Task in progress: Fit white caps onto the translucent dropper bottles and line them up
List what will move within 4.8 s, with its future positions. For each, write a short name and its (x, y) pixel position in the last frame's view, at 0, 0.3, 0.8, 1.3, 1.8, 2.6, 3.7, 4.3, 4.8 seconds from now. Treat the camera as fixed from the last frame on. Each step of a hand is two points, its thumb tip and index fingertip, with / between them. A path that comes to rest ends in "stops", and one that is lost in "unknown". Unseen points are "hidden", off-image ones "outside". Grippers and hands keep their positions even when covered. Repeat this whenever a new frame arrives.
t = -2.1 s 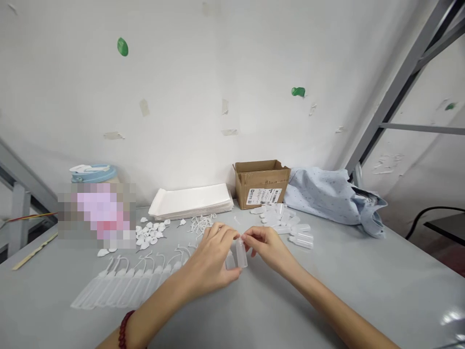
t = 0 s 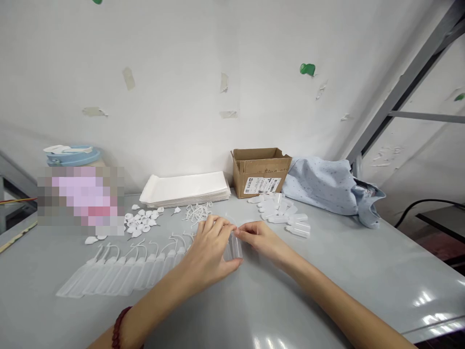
left hand: (237, 257)/(238, 236) (237, 258)/(238, 239) (238, 258)/(237, 240) (237, 260)/(237, 240) (187, 215)/(189, 216) (175, 220)/(178, 220) (179, 222)/(182, 217) (230, 254)/(234, 236) (244, 259)/(240, 242)
right hand: (233, 231)/(239, 243) (235, 234)/(242, 247) (237, 239)/(236, 248) (237, 243)/(237, 249) (242, 236)/(242, 240) (250, 269)/(241, 236) (239, 268)/(232, 237) (239, 265)/(232, 239) (249, 260)/(240, 239)

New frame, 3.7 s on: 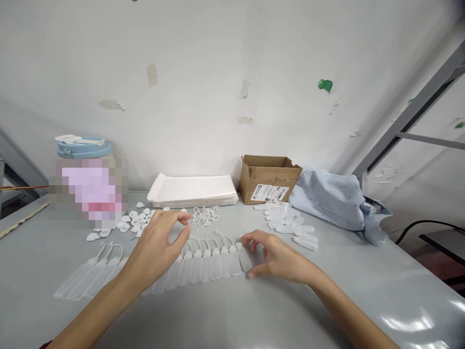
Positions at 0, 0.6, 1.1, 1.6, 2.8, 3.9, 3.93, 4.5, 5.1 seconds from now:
translucent dropper bottle with white nozzle cap: (245, 258) (248, 254) (253, 254) (253, 252) (250, 249) (260, 232) (260, 232) (259, 239) (255, 242)
left hand: (191, 225)/(192, 221) (242, 263)/(246, 244) (253, 269)/(250, 250) (248, 257)/(247, 248) (239, 252)/(249, 244) (241, 237)/(248, 229) (240, 236)/(248, 229) (255, 244)/(255, 231) (253, 249)/(255, 232)
right hand: (250, 278)/(241, 245) (249, 275)/(241, 247) (258, 270)/(249, 247) (256, 262)/(255, 254) (250, 252)/(243, 243) (252, 228)/(249, 227) (253, 227)/(250, 228) (258, 225)/(252, 239) (257, 225)/(248, 236)

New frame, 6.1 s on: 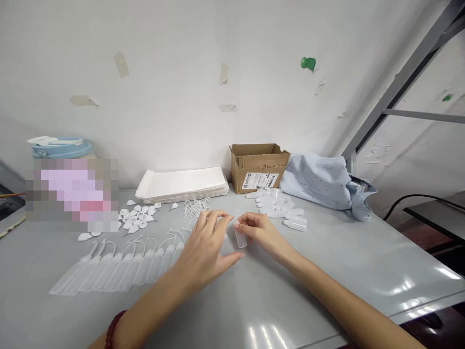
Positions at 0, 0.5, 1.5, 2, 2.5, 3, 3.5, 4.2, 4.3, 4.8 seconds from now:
translucent dropper bottle with white nozzle cap: (240, 236) (240, 240) (236, 245) stops
left hand: (239, 250)/(238, 220) (238, 247)/(239, 230) (237, 255)/(236, 238) (236, 257)/(236, 239) (236, 256)/(236, 235) (190, 208)/(192, 211) (193, 215)/(195, 223) (193, 201)/(193, 208) (192, 199)/(192, 207) (190, 203)/(190, 211)
right hand: (234, 225)/(238, 229) (234, 226)/(234, 233) (239, 232)/(236, 240) (240, 232)/(235, 240) (244, 224)/(238, 231) (276, 204)/(271, 203) (275, 213)/(270, 211) (275, 218)/(266, 214) stops

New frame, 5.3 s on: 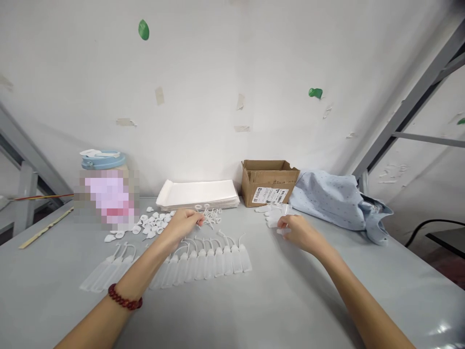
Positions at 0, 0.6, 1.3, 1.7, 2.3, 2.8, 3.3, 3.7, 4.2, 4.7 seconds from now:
translucent dropper bottle: (283, 228) (262, 230) (251, 239) (249, 240) (254, 240) (250, 238) (252, 244) (262, 246) (254, 253) (253, 257)
white cap with curved nozzle: (202, 220) (214, 223) (224, 238) (231, 237) (237, 231) (245, 230) (248, 231) (257, 236) (251, 242) (250, 245)
left hand: (205, 212)/(202, 223) (212, 223)/(210, 234) (223, 235)/(219, 248) (226, 238)/(224, 251) (226, 234)/(232, 228) (237, 245)/(248, 232) (239, 248)/(247, 241) (233, 241)/(240, 235) (225, 236)/(231, 232) (222, 233)/(228, 227)
right hand: (290, 236)/(280, 231) (255, 230)/(251, 224) (246, 240)/(239, 227) (245, 242)/(238, 228) (246, 239)/(242, 231) (243, 240)/(246, 232) (245, 240)/(252, 231) (254, 241)/(259, 237) (249, 248)/(254, 246) (250, 246)/(252, 249)

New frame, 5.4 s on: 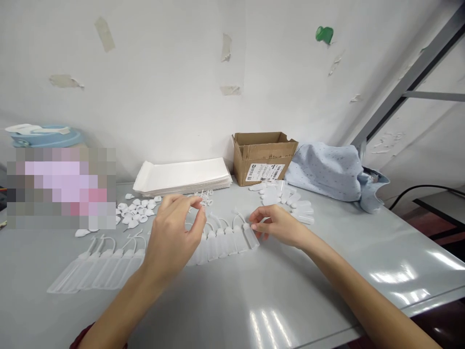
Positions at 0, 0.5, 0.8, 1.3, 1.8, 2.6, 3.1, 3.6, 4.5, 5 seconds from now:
left hand: (203, 209)/(206, 205) (201, 207)/(202, 203) (199, 206)/(202, 202) (197, 205)/(200, 201) (189, 202)/(191, 197) (177, 207)/(185, 209) (185, 205)/(192, 203) (185, 204)/(189, 201) stops
right hand: (254, 228)/(251, 227) (256, 262)/(243, 225) (256, 258)/(242, 227) (253, 259)/(241, 228) (253, 261)/(240, 223) (260, 260)/(243, 223) (260, 257)/(244, 226) (256, 259)/(238, 224) (257, 257)/(242, 225) (255, 260)/(241, 229)

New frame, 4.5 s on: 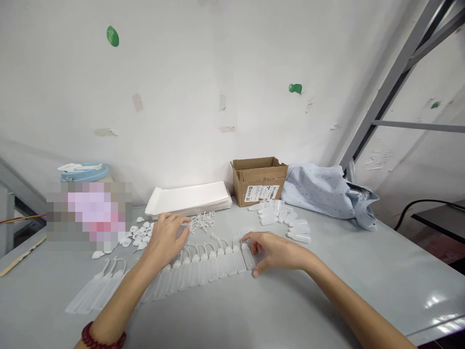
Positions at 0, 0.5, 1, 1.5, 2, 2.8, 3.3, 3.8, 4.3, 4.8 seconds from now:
translucent dropper bottle: hidden hidden hidden (266, 219) (269, 220) (265, 218) (235, 250) (235, 249) (239, 248) (257, 236)
white cap with curved nozzle: hidden hidden hidden hidden (195, 210) (199, 206) (222, 237) (225, 237) (239, 228) (257, 220)
left hand: (188, 225)/(192, 224) (188, 224)/(191, 223) (189, 225)/(193, 224) (193, 221)/(201, 217) (194, 211)/(197, 215) (199, 208)/(199, 213) (222, 236)/(222, 243) (224, 243)/(226, 243) (238, 255)/(238, 224) (256, 245)/(259, 223)
right hand: (255, 277)/(241, 244) (253, 279)/(240, 248) (253, 279)/(241, 245) (266, 228)/(264, 215) (274, 227)/(268, 216) (259, 218)/(259, 217) (226, 252)/(225, 245) (227, 252)/(223, 228) (242, 241)/(232, 238) (261, 230)/(247, 227)

